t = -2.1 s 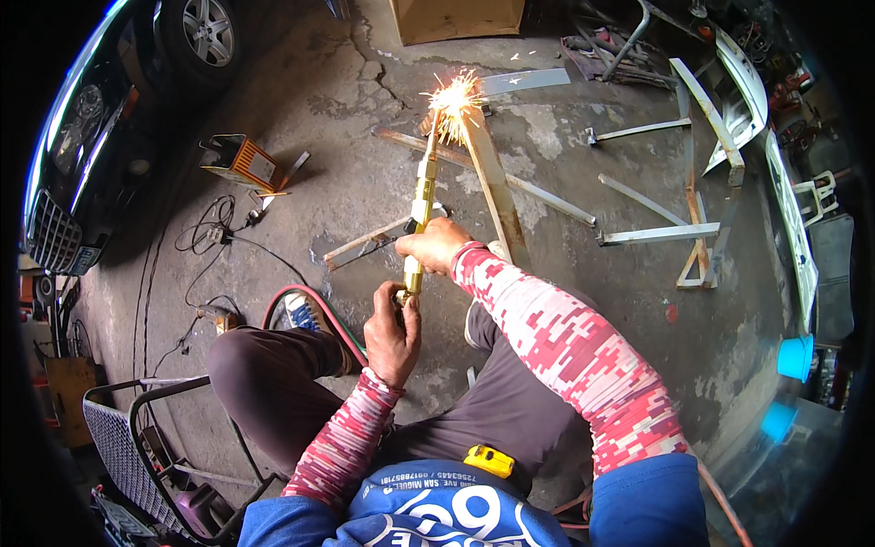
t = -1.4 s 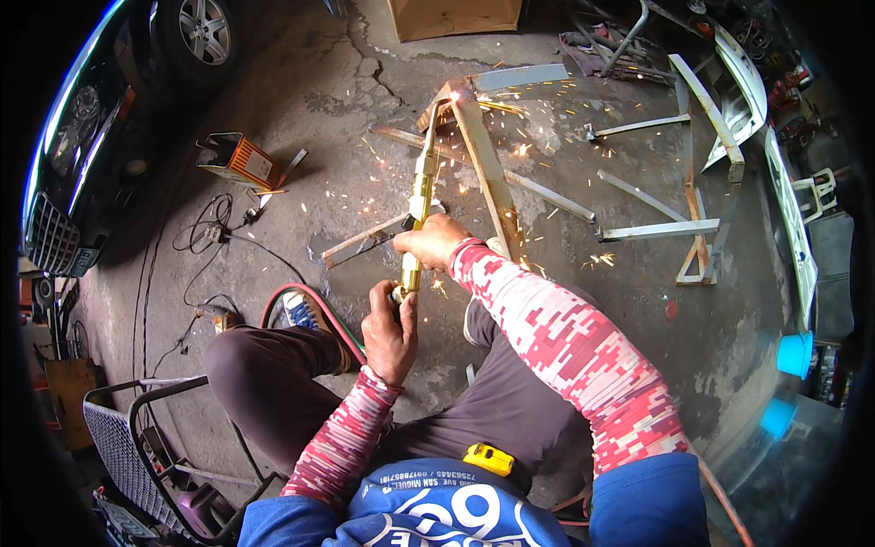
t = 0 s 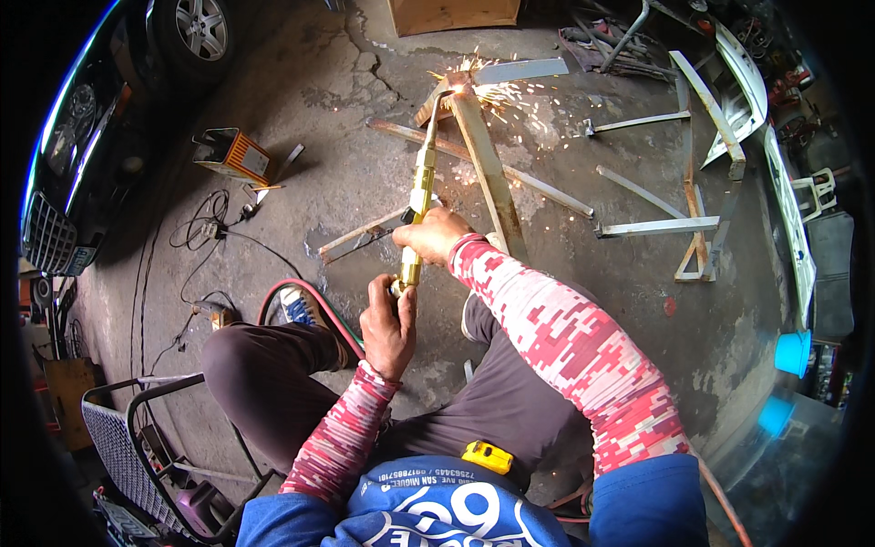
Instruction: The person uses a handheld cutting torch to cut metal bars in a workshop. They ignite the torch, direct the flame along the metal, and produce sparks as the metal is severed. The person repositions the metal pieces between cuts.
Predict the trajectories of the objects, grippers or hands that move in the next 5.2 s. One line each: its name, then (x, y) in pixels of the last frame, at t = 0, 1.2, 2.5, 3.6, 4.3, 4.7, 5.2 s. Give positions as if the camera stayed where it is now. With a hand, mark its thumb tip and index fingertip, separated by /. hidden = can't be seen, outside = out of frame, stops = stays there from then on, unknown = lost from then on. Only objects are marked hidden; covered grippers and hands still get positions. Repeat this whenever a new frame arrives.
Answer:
left hand: (408, 290)/(393, 279) (412, 286)/(396, 275) (409, 286)/(399, 272) (393, 284)/(390, 262) stops

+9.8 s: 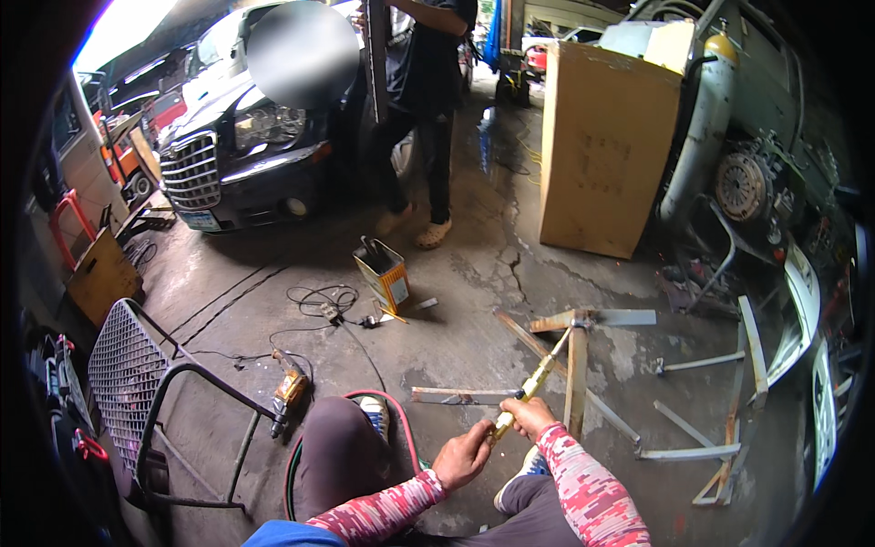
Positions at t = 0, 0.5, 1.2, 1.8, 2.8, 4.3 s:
brass cutting torch: (530, 387) (527, 388) (513, 381) (527, 388) stops

